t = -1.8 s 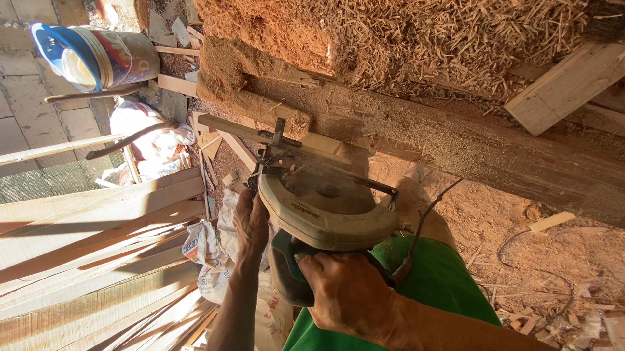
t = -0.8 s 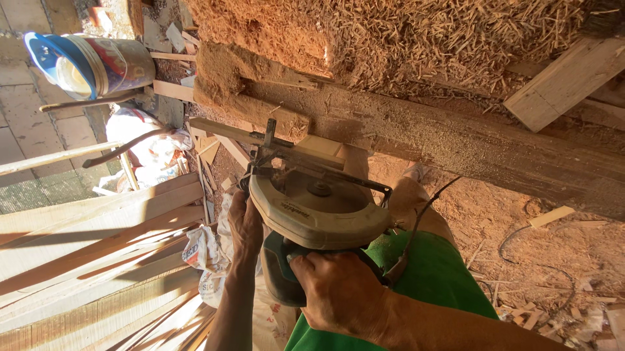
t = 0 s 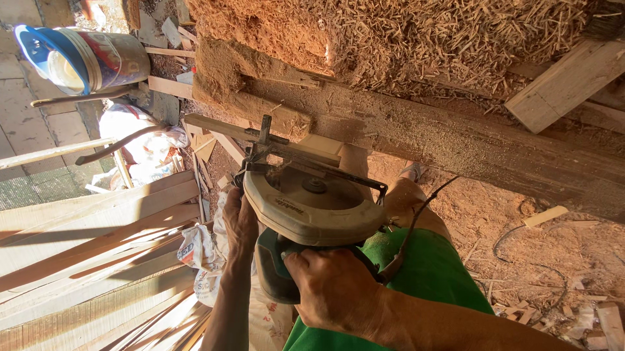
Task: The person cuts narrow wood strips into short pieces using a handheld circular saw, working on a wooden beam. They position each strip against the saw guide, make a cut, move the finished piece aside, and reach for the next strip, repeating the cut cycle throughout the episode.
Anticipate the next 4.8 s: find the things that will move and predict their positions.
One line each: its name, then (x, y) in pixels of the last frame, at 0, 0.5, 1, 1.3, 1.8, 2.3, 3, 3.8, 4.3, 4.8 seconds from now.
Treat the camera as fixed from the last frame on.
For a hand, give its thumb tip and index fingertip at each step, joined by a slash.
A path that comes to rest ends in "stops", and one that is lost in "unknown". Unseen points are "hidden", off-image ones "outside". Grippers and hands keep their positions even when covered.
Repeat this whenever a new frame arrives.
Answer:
teal and silver circular saw: (305, 214) (295, 211) (218, 184) (207, 225) (424, 225) (541, 187) (510, 179) (520, 178) (526, 180) (529, 180)
pale wooden board: (320, 147) (320, 147) (320, 147) (320, 147) (320, 147) (346, 164) (263, 174) (225, 146) (244, 157) (238, 143)
left hand: (247, 190)/(254, 192) (241, 186)/(247, 188) (169, 171)/(179, 175) (141, 224)/(150, 228) (281, 160)/(316, 151) (313, 152)/(335, 140) (296, 217)/(266, 185) (201, 136)/(185, 156) (197, 168)/(222, 152) (300, 164)/(263, 151)
right hand: (305, 299)/(295, 268) (291, 289)/(284, 264) (211, 251)/(210, 238) (239, 315)/(215, 282) (427, 293)/(429, 259) (530, 226)/(543, 210) (490, 217)/(505, 197) (489, 222)/(502, 195) (487, 226)/(501, 204) (484, 231)/(499, 205)

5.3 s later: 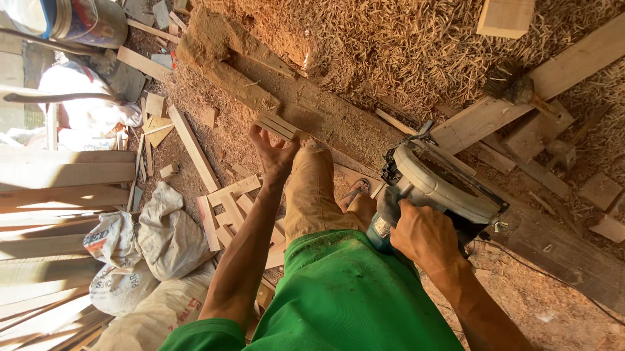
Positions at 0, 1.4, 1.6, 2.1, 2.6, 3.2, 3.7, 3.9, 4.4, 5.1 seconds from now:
teal and silver circular saw: (430, 195) (410, 177) (410, 180) (399, 176) (395, 159) (398, 161) (400, 162) (399, 162) (395, 173) (307, 186)
pale wooden board: (278, 129) (243, 151) (218, 202) stops
pale wooden board: hidden hidden outside outside (264, 83) (272, 192) (287, 143) (273, 125) (290, 128) (300, 128)
left hand: (297, 136)/(261, 118) (251, 166)/(217, 125) (318, 65)/(299, 12) outside (246, 254)/(259, 194) (243, 206)/(273, 194) (263, 124)/(294, 123) (239, 108)/(283, 112) (277, 106)/(280, 110) (260, 156)/(256, 159)
right hand: (399, 224)/(406, 214) (402, 208)/(410, 193) (392, 210)/(400, 202) (378, 201)/(388, 190) (387, 179)/(402, 177) (392, 178)/(401, 173) (390, 183)/(399, 178) (387, 184)/(396, 178) (386, 196)/(394, 191) (298, 234)/(299, 209)

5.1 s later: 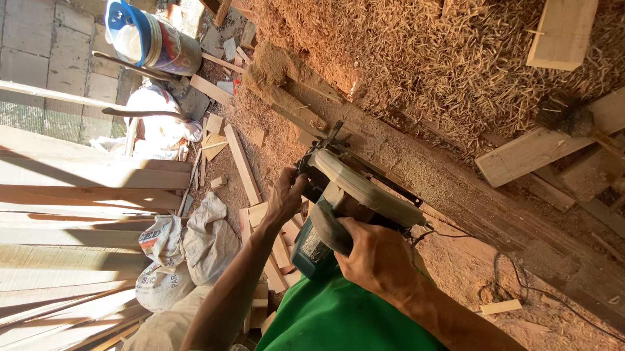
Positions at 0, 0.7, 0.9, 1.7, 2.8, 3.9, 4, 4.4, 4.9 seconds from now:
teal and silver circular saw: (347, 207) (342, 207) (338, 207) (329, 207) (319, 207) (310, 204) (309, 203) stops
left hand: (305, 174)/(300, 177) (296, 178)/(294, 181) (292, 177)/(291, 181) (283, 180)/(282, 188) (276, 177)/(276, 185) (267, 176)/(268, 183) (267, 175)/(268, 182) stops
right hand: (335, 251)/(338, 226) (319, 251)/(329, 232) (317, 255)/(324, 233) (306, 267)/(313, 239) (295, 268)/(302, 236) (287, 262)/(294, 237) (288, 261)/(293, 235) (284, 261)/(291, 235) (282, 258)/(289, 233)

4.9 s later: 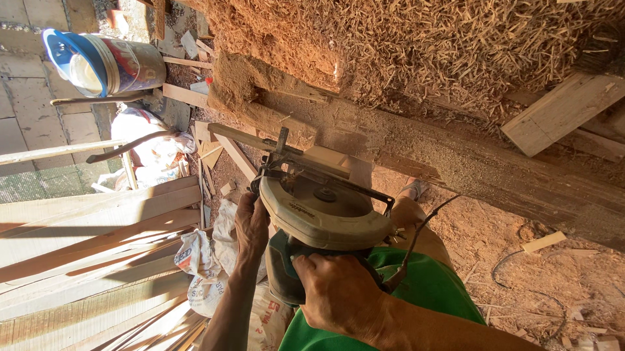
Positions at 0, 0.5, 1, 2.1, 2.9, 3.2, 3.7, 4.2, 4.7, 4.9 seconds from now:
teal and silver circular saw: (314, 220) (309, 218) (305, 215) (264, 195) (297, 241) (410, 238) (472, 240) (474, 238) (495, 249) (499, 250)
pale wooden board: (327, 160) (327, 160) (327, 160) (327, 160) (327, 160) (327, 160) (334, 207) (339, 207) (355, 193) (344, 175)
left hand: (262, 196)/(266, 200) (259, 193)/(263, 198) (256, 191)/(259, 191) (228, 182)/(221, 173) (238, 233)/(242, 229) (300, 154)/(300, 147) (356, 241)/(324, 212) (361, 252)/(340, 226) (340, 182)/(357, 178) (330, 166)/(342, 157)
right hand: (305, 302)/(305, 275) (300, 301)/(300, 271) (291, 301)/(292, 268) (244, 256)/(245, 243) (308, 331)/(293, 302) (406, 297)/(406, 266) (472, 287)/(480, 267) (476, 287)/(482, 264) (489, 294)/(496, 271) (489, 294)/(498, 273)

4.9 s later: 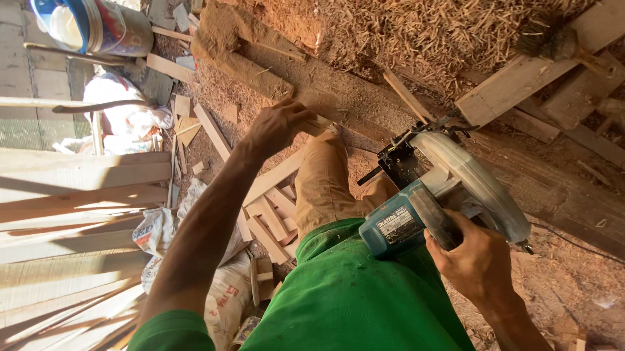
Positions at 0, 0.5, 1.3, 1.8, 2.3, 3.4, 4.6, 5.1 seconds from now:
teal and silver circular saw: (439, 193) (423, 170) (324, 171) (319, 172) (309, 174) (296, 176) (284, 174) (281, 174)
pale wooden board: (312, 123) (300, 113) (313, 84) stops
left hand: (302, 125)/(314, 117) (285, 116)/(295, 108) (279, 151)/(272, 151) (269, 152)/(265, 156) (259, 154)/(257, 162) (245, 155)/(246, 162) (238, 150)/(238, 158) (235, 150)/(235, 157)
right hand: (428, 231)/(437, 215) (405, 218)/(413, 195) (315, 229)/(314, 195) (304, 234)/(307, 205) (299, 239)/(298, 216) (287, 234)/(284, 213) (275, 230)/(271, 210) (271, 225)/(269, 210)

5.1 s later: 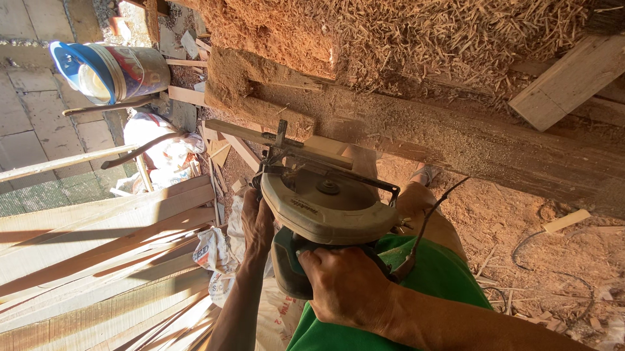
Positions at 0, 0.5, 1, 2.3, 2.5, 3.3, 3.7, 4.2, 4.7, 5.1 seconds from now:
teal and silver circular saw: (318, 214) (314, 215) (309, 215) (224, 204) (261, 220) (493, 137) (447, 122) (446, 122) (445, 120) (452, 129)
pale wooden board: (328, 148) (328, 148) (328, 148) (328, 148) (328, 148) (311, 179) (204, 215) (145, 270) outside (215, 242)
left hand: (266, 192)/(268, 196) (262, 192)/(264, 196) (258, 191)/(261, 193) (167, 199)/(171, 200) (205, 221)/(204, 212) (320, 156)/(328, 145) (284, 205)/(260, 180) (270, 235)/(221, 196) (137, 275)/(122, 220) (296, 187)/(251, 168)
right hand: (317, 286)/(312, 269) (313, 285)/(306, 268) (306, 284)/(300, 265) (237, 277)/(228, 252) (289, 309)/(269, 275) (495, 178)/(508, 157) (448, 153)/(462, 134) (434, 154)/(441, 118) (416, 159)/(422, 139) (420, 161)/(427, 150)

